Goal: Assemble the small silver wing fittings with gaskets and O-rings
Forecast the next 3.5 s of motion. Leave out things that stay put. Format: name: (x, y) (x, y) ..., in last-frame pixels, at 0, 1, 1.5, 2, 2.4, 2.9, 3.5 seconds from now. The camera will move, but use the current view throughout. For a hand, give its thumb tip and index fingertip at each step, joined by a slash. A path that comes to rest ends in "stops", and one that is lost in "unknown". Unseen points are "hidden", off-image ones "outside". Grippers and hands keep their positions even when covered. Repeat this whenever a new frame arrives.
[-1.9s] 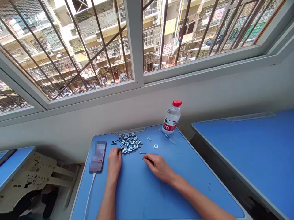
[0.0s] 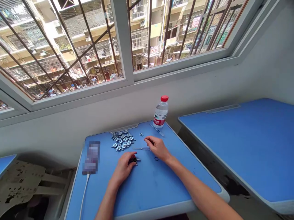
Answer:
left hand: (134, 163)/(138, 154) (124, 151)/(127, 150) (126, 152)/(130, 151) (128, 153)/(131, 152) (128, 153)/(131, 152) (131, 159)/(134, 154) (134, 163)/(136, 153)
right hand: (145, 139)/(145, 143) (149, 145)/(148, 147) (149, 147)/(147, 150) (154, 137)/(150, 138) (143, 136)/(138, 136) (145, 137)/(140, 136) (137, 157)/(134, 163)

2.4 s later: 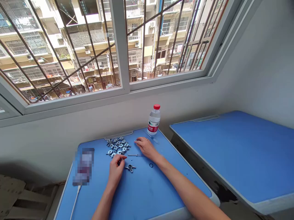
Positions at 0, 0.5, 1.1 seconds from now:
left hand: (123, 159)/(127, 159) (126, 166)/(129, 161) (129, 170)/(132, 159)
right hand: (138, 143)/(134, 143) (140, 143)/(135, 143) (132, 163)/(129, 170)

